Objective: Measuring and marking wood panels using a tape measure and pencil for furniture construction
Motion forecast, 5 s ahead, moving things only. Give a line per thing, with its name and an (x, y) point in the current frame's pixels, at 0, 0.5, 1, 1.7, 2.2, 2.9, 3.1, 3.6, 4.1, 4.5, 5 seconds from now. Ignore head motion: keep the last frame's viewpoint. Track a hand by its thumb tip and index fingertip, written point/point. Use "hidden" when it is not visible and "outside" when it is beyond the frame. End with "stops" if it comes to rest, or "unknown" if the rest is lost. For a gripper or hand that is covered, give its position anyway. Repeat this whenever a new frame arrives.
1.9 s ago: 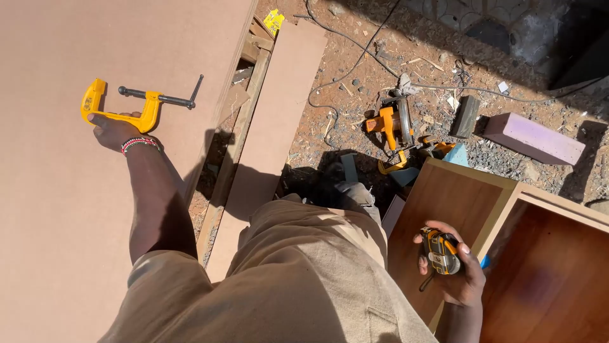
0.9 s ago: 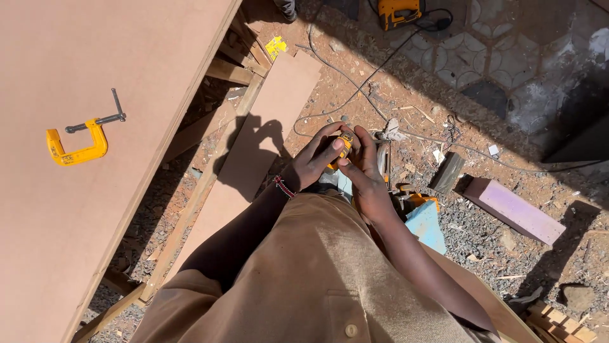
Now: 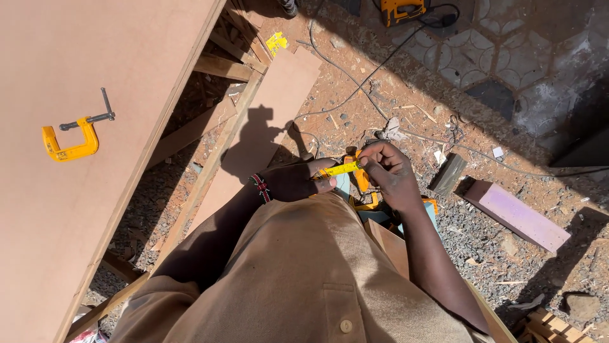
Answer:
yellow C-clamp: (73, 144) (73, 144) (73, 144) (73, 144) (73, 144) (73, 144) (73, 144) (73, 144) (84, 134) (92, 126) (89, 55)
black and yellow tape measure: (319, 177) (289, 148) (263, 98) outside outside stops
large MDF panel: (81, 124) (81, 124) (81, 124) (81, 124) (150, 36) (171, 62) (163, 57) (156, 58) (181, 40) (164, 37) (135, 64)
left hand: (336, 185)/(340, 170) (302, 153)/(307, 145) (270, 69)/(276, 72) outside outside outside outside outside outside (109, 131)/(82, 126) (94, 54)/(70, 29)
right hand: (364, 160)/(361, 157) (402, 147)/(400, 125) (371, 91)/(366, 79) outside outside outside outside outside outside outside (210, 10)/(216, 13)

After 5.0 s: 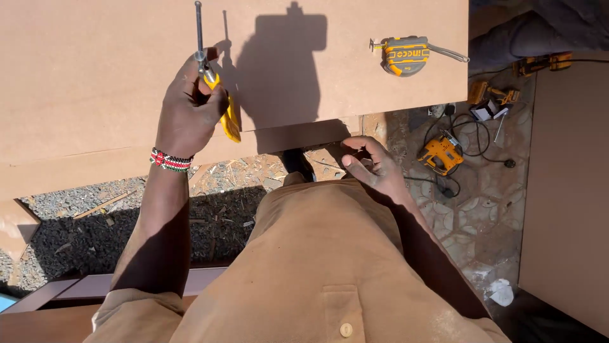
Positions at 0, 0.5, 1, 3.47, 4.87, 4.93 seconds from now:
yellow C-clamp: (219, 100) (522, 78) (555, 15) hidden (525, 9) (521, 9)
left hand: (222, 90)/(224, 49) (453, 53)/outside outside (560, 13)/(501, 9) outside outside
right hand: (346, 157)/(345, 144) (505, 98)/(488, 94) (508, 38)/(499, 35) (475, 41)/(476, 34) (480, 43)/(483, 36) (480, 44)/(483, 37)

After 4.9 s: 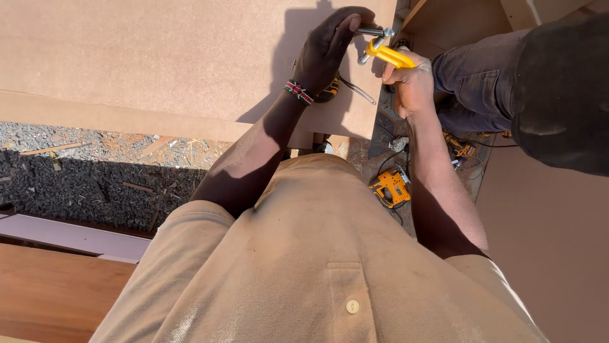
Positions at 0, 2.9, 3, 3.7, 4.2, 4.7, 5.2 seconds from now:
yellow C-clamp: (390, 54) (335, 58) (335, 58) hidden hidden hidden hidden
black pencil: hidden hidden hidden outside (118, 281) (134, 249) (202, 227)
left hand: (354, 20)/(374, 16) (134, 174)/(147, 172) (121, 174)/(136, 172) (45, 334)/(37, 340) outside (205, 295)/(207, 303) (228, 219)/(236, 224)

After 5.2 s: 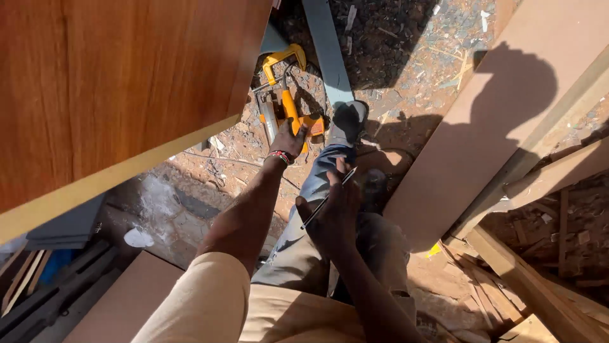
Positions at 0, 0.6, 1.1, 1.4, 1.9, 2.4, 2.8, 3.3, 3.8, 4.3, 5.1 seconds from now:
yellow C-clamp: (283, 57) (277, 61) (295, 108) (318, 104) (307, 93) outside hidden hidden hidden hidden hidden
black pencil: (328, 198) (304, 148) (321, 206) (395, 167) (436, 138) (484, 85) outside hidden hidden hidden hidden
left hand: (308, 123)/(294, 118) (304, 63)/(288, 65) (287, 121)/(280, 125) (342, 114)/(324, 115) (306, 105)/(298, 111) outside/(382, 23) unknown
right hand: (296, 200)/(327, 173) (290, 146)/(302, 132) (321, 201)/(332, 173) (381, 161)/(392, 149) (421, 126)/(427, 142) (481, 49)/(472, 81) unknown

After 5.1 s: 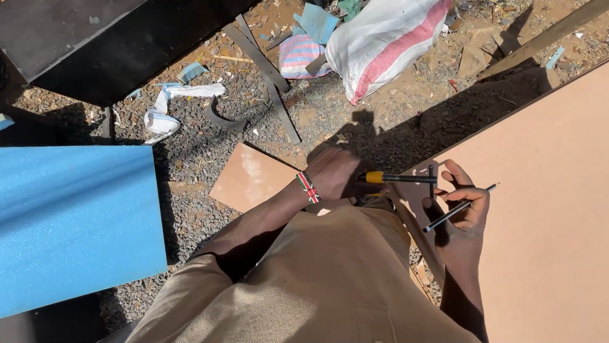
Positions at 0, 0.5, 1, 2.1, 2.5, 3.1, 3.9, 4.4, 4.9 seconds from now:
yellow C-clamp: (371, 177) (423, 156) (403, 143) (494, 142) (537, 178) (536, 184) stops
black pencil: (461, 208) (559, 166) (512, 159) (530, 178) (596, 230) (488, 196) (425, 177) stops
large MDF panel: (538, 229) (538, 229) (538, 229) (538, 229) (538, 229) (540, 243) (532, 247) (526, 256) (564, 242)
left hand: (358, 183)/(348, 187) (441, 166)/(412, 164) (422, 150)/(385, 148) (509, 156)/(516, 144) (414, 199)/(421, 153) (392, 213)/(414, 164) (390, 208)/(388, 192) (379, 202)/(391, 167) (396, 203)/(405, 168)
right hand: (424, 197)/(449, 198) (520, 147)/(530, 168) (479, 128)/(457, 155) (524, 148)/(500, 150) (587, 194)/(564, 187) (475, 186)/(480, 185) (398, 182)/(422, 166) (406, 182)/(422, 174) (404, 178)/(418, 167)

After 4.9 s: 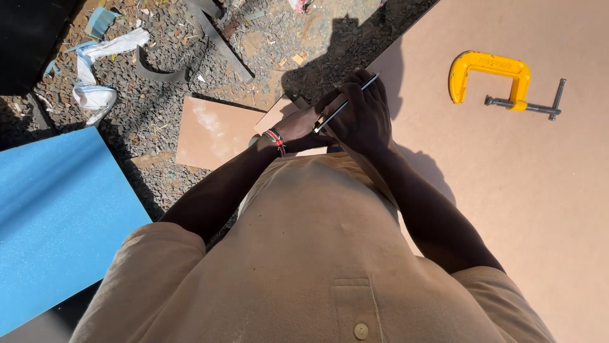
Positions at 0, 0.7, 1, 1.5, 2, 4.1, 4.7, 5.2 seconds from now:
black pencil: (345, 104) (395, 26) (392, 29) (386, 42) (386, 37) (342, 76) (350, 74) (351, 77)
large MDF panel: (519, 143) outside outside (478, 130) (465, 131) (460, 128) (458, 127) (466, 133)
left hand: (339, 137)/(341, 93) (354, 108)/(327, 92) (352, 100)/(328, 104) (368, 83)/(331, 103) (361, 85)/(327, 106) (303, 118)/(333, 87) (310, 113)/(335, 87) (315, 110)/(335, 93)
right hand: (327, 111)/(340, 94) (385, 29)/(395, 24) (380, 29)/(396, 25) (388, 32)/(381, 37) (390, 24)/(391, 28) (343, 64)/(352, 65) (351, 68)/(347, 71) (351, 70)/(353, 75)

